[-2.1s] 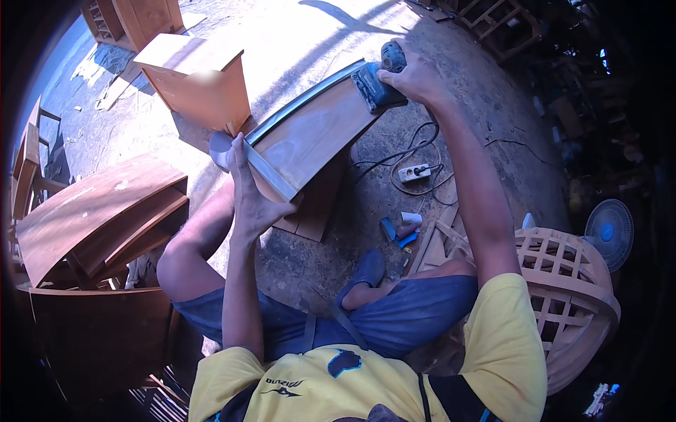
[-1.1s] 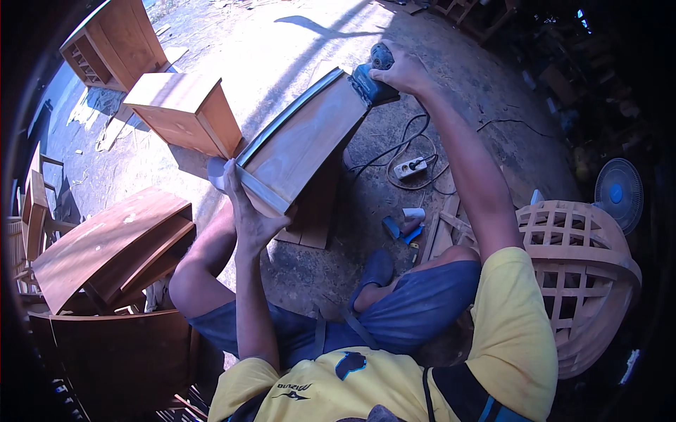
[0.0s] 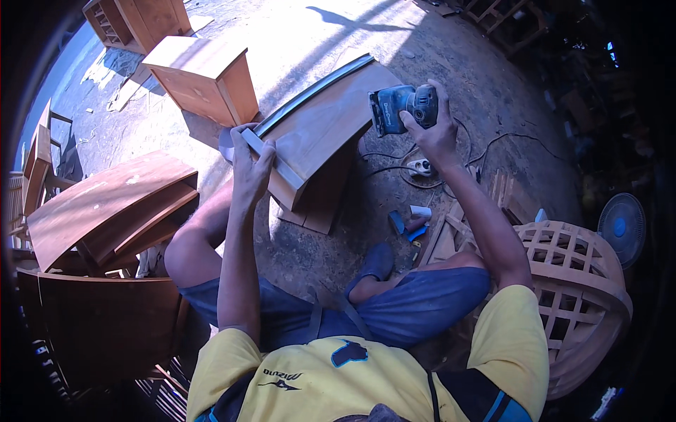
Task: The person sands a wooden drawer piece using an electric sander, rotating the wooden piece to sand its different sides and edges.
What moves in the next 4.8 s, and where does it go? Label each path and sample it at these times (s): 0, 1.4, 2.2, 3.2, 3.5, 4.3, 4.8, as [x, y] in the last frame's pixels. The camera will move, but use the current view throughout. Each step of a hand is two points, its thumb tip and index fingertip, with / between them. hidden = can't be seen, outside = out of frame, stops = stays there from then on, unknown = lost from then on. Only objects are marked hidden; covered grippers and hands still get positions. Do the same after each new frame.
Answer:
blue electric sander: [400, 109] [400, 72] [387, 79] [323, 151] [320, 148] [321, 145] [357, 104]
wooden drawer with metal rail: [315, 127] [327, 130] [316, 130] [305, 142] [302, 141] [302, 146] [311, 145]
left hand: [270, 140]/[256, 126] [286, 141]/[266, 124] [273, 145]/[258, 127] [267, 133]/[264, 122] [268, 134]/[265, 122] [269, 133]/[267, 123] [264, 135]/[264, 124]
right hand: [405, 114]/[432, 83] [395, 66]/[407, 33] [388, 78]/[400, 40] [360, 150]/[308, 132] [355, 145]/[302, 128] [358, 135]/[306, 118] [365, 105]/[359, 62]

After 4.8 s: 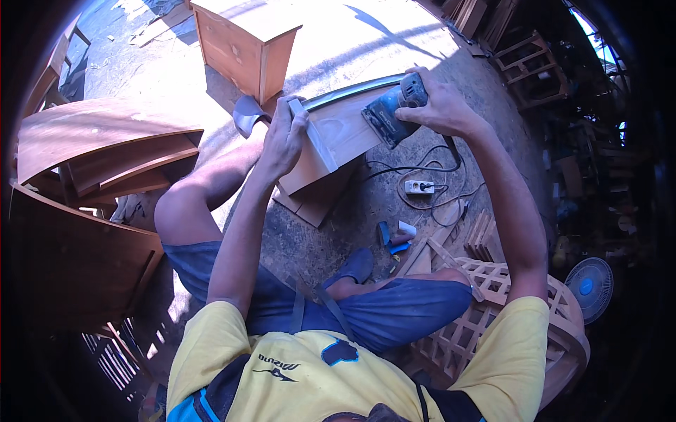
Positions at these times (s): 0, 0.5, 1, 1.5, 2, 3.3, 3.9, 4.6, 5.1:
blue electric sander: [394, 112] [342, 113] [410, 96] [351, 110] [432, 88] [433, 91] [419, 93] [425, 101] [382, 107]
wooden drawer with metal rail: [340, 135] [324, 141] [347, 128] [335, 137] [359, 122] [356, 123] [354, 123] [356, 123] [338, 133]
left hand: [300, 111]/[299, 101] [294, 112]/[301, 100] [317, 128]/[299, 103] [310, 131]/[292, 102] [312, 137]/[301, 103] [309, 136]/[296, 104] [298, 126]/[292, 105] [297, 125]/[291, 104] [293, 115]/[297, 101]
right hand: [402, 116]/[407, 75] [348, 115]/[371, 75] [413, 93]/[434, 66] [358, 114]/[373, 67] [432, 88]/[438, 59] [434, 91]/[443, 65] [419, 93]/[429, 63] [426, 97]/[439, 70] [386, 103]/[406, 70]

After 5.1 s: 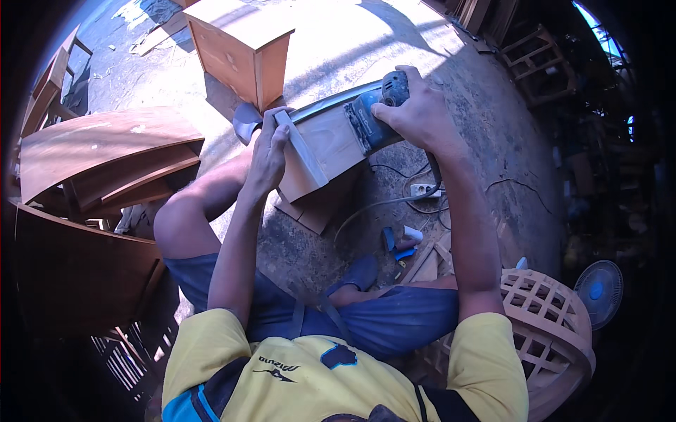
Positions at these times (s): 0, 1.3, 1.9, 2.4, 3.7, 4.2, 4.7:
blue electric sander: [376, 113] [410, 103] [433, 99] [348, 127] [409, 145] [415, 125] [417, 106]
wooden drawer with metal rail: [332, 142] [343, 136] [351, 132] [337, 140] [345, 131] stops
left hand: [284, 127]/[289, 111] [311, 136]/[297, 110] [297, 136]/[291, 112] [283, 134]/[277, 113] [311, 107]/[306, 106] [317, 99]/[305, 112] [319, 91]/[301, 115]
right hand: [379, 109]/[401, 72] [408, 95]/[432, 69] [435, 93]/[453, 70] [352, 129]/[364, 81] [409, 153]/[440, 120] [416, 118]/[437, 90] [413, 98]/[434, 73]

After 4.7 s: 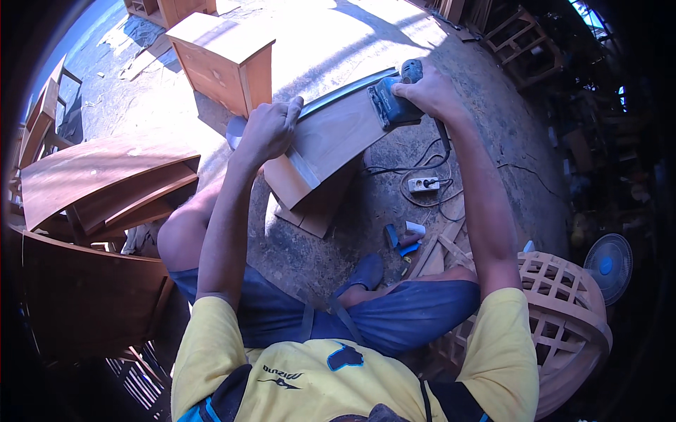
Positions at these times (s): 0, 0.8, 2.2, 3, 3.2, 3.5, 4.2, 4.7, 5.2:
blue electric sander: [396, 99] [383, 97] [338, 120] [355, 117] [342, 130] [422, 94] [423, 98] [344, 127] [439, 131]
wooden drawer with metal rail: [331, 135] [325, 136] [312, 148] [317, 145] [307, 152] [333, 135] [339, 135] [318, 146] [325, 125]
left hand: [297, 98]/[284, 123] [289, 104]/[278, 121] [277, 110]/[296, 109] [281, 115]/[295, 112] [281, 112]/[295, 111] [285, 111]/[300, 108] [290, 129]/[295, 114] [281, 131]/[287, 120] [273, 122]/[276, 101]
right hand: [390, 92]/[409, 65] [382, 93]/[399, 65] [335, 116]/[355, 71] [360, 111]/[369, 69] [349, 124]/[351, 76] [420, 88]/[428, 67] [419, 92]/[435, 70] [350, 127]/[359, 79] [443, 130]/[463, 110]

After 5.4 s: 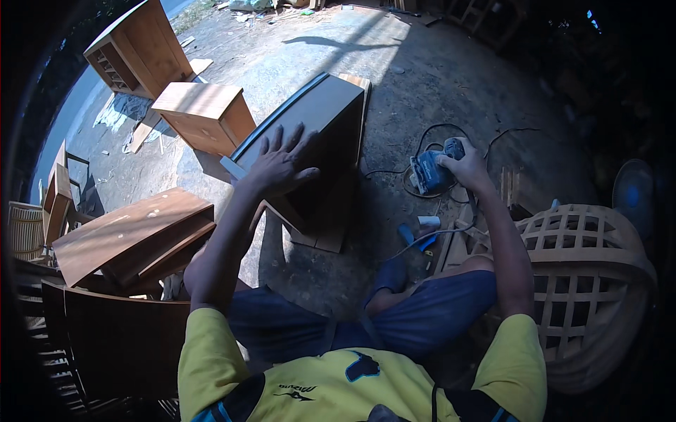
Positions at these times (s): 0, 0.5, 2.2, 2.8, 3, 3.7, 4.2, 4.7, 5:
blue electric sander: [435, 168] [421, 156] [304, 137] [235, 152] [266, 181] [280, 213] [256, 156] [356, 222] [406, 205]
wooden drawer with metal rail: [306, 146] [308, 151] [296, 169] [307, 167] [296, 188] [306, 160] [310, 182] [305, 161] [318, 148]
left hand: [310, 166]/[307, 132] [279, 141]/[274, 128] [244, 150]/[265, 152] [260, 159]/[268, 156] [254, 162]/[267, 161] [253, 159]/[275, 159] [252, 160]/[271, 151] [247, 151]/[267, 148] [337, 154]/[310, 113]
right hand: [440, 157]/[453, 137] [424, 156]/[437, 127] [312, 133]/[323, 98] [234, 147]/[235, 108] [264, 182]/[254, 137] [290, 218]/[257, 175] [245, 149]/[255, 109] [365, 220]/[361, 173] [410, 210]/[429, 177]

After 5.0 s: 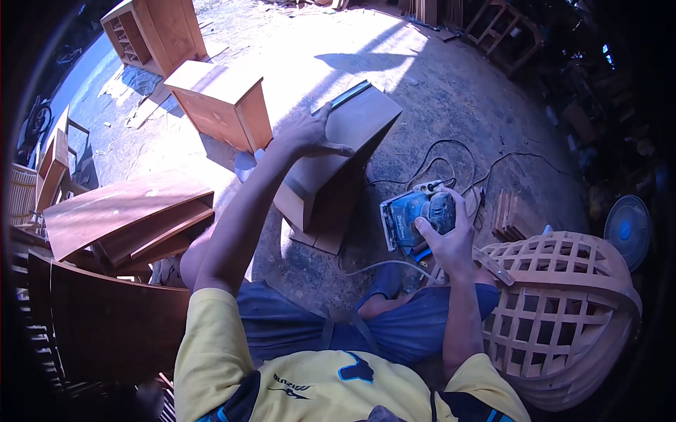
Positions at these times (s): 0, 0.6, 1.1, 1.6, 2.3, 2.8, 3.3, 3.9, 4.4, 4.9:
blue electric sander: [417, 216] [438, 220] [438, 217] [439, 218] [409, 185] [321, 153] [316, 124] [346, 90] [281, 196] [310, 216]
wooden drawer with metal rail: [333, 148] [327, 158] [345, 113] [346, 123] [328, 150] [324, 175] [324, 180] [332, 171] [325, 159] [321, 170]
left hand: [352, 157]/[329, 112] [345, 131]/[338, 78] [355, 78]/[314, 34] [346, 105]/[307, 60] [323, 221]/[261, 189] [329, 238]/[262, 212] [330, 236]/[266, 209] [331, 233]/[268, 206] [332, 228]/[270, 203] [334, 226]/[271, 197]
right hand: [420, 222]/[442, 191] [436, 223]/[463, 195] [440, 220]/[467, 194] [440, 221]/[466, 194] [411, 187]/[426, 144] [324, 158]/[318, 117] [315, 119]/[320, 84] [334, 85]/[346, 57] [287, 193]/[278, 148] [312, 214]/[304, 164]

